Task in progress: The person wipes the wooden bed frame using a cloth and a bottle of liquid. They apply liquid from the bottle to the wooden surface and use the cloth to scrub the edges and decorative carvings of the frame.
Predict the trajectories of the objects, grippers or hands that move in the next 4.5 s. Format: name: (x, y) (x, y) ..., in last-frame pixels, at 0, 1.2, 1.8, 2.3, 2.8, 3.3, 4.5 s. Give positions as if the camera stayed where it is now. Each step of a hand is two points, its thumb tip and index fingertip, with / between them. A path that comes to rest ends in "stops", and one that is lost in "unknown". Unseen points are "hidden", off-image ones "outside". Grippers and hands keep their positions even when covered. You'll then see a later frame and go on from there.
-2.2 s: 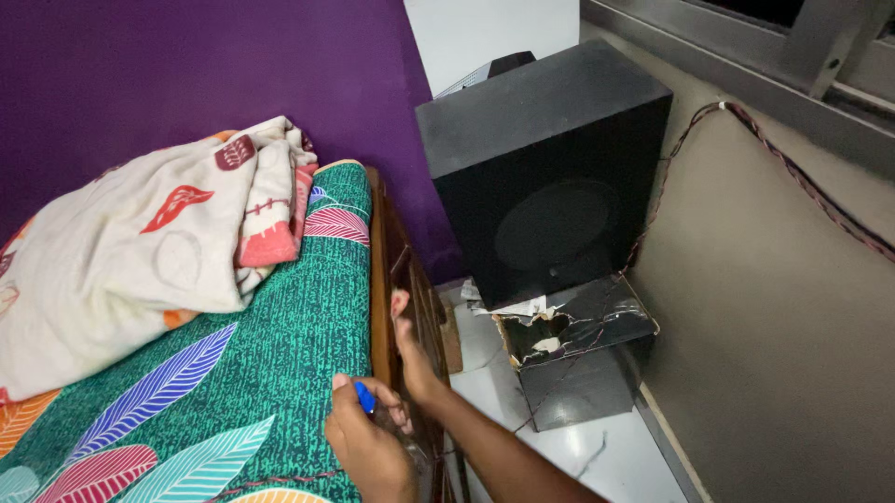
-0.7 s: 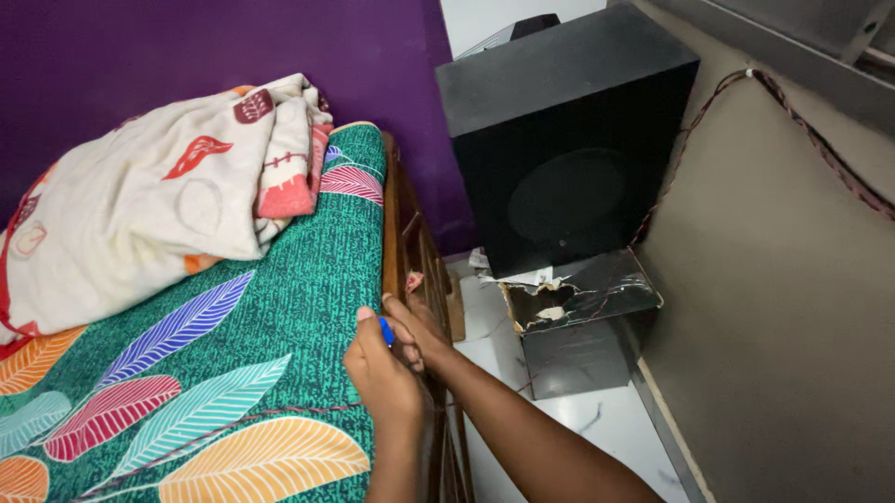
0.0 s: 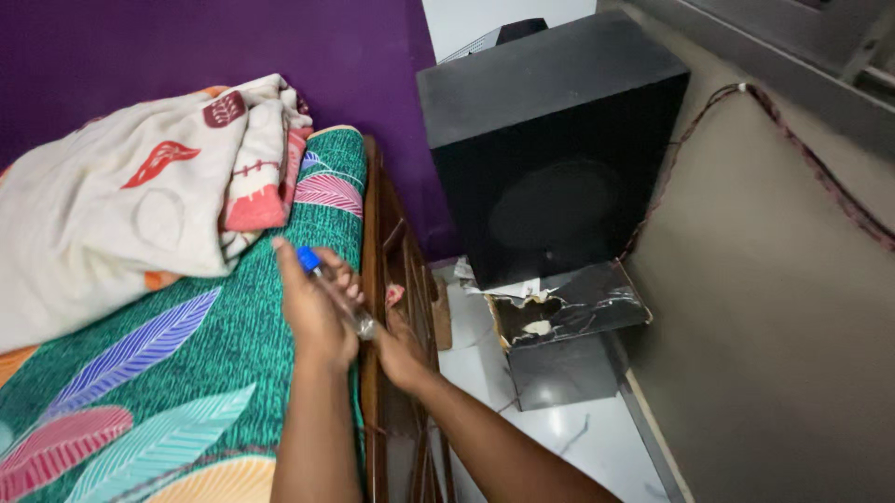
small clear bottle with blue cap: (337, 295) (366, 284) (366, 289) (375, 285) (356, 223) (357, 235) (366, 222)
red and beige patterned cloth: (394, 296) (382, 234) (374, 229) (375, 230) (378, 226) (381, 203) (384, 172)
left hand: (273, 247)/(329, 266) (325, 250)/(349, 250) (329, 250)/(355, 253) (343, 241)/(367, 242) (338, 176)/(362, 184) (330, 192)/(356, 194) (340, 186)/(361, 186)
right hand: (372, 323)/(389, 304) (378, 265)/(378, 234) (373, 265)/(375, 231) (374, 257)/(375, 228) (381, 264)/(381, 221) (376, 218)/(378, 201) (383, 179)/(379, 166)

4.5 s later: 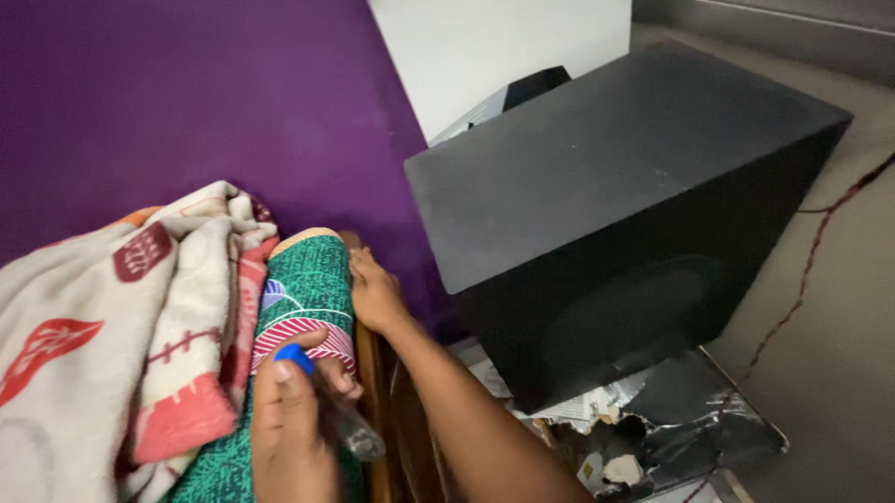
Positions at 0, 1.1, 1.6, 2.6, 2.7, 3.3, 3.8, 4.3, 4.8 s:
small clear bottle with blue cap: (334, 407) (345, 410) (344, 412) (344, 416) (343, 415) (346, 427) (426, 474) (438, 471) (335, 438)
red and beige patterned cloth: (358, 260) (360, 250) (371, 245) (380, 280) (380, 295) (458, 468) (486, 457) (513, 442) (448, 399)
left hand: (280, 361)/(320, 338) (308, 366)/(337, 343) (305, 370)/(335, 345) (295, 366)/(335, 344) (293, 365)/(332, 341) (341, 392)/(359, 414) (444, 429)/(429, 451) (489, 470)/(467, 428) (324, 379)/(331, 342)
right hand: (358, 270)/(351, 252) (352, 268)/(349, 244) (365, 240)/(361, 251) (384, 283)/(374, 289) (380, 296)/(374, 299) (489, 466)/(465, 442) (523, 460)/(485, 428) (535, 444)/(510, 421) (464, 398)/(452, 386)

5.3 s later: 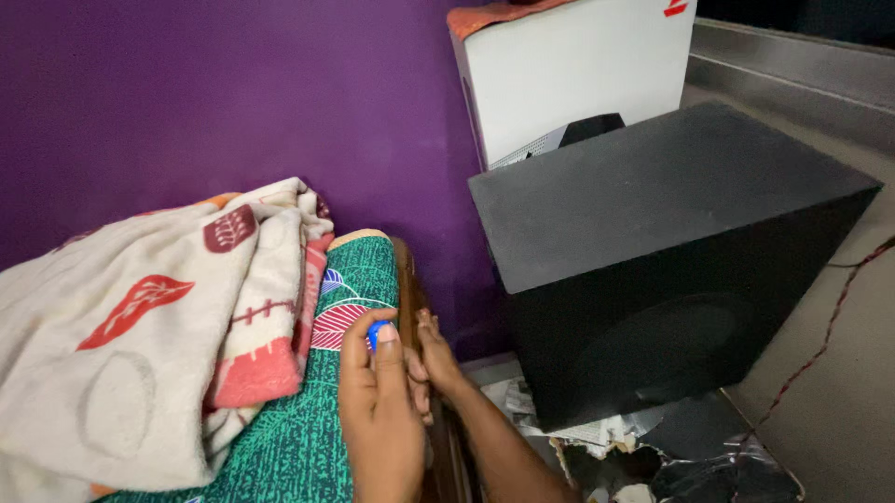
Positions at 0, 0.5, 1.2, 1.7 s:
red and beige patterned cloth: (425, 321) (417, 265) (420, 269) (422, 271)
right hand: (421, 318)/(412, 313) (415, 265)/(414, 257) (404, 267)/(399, 249) (422, 269)/(411, 272)

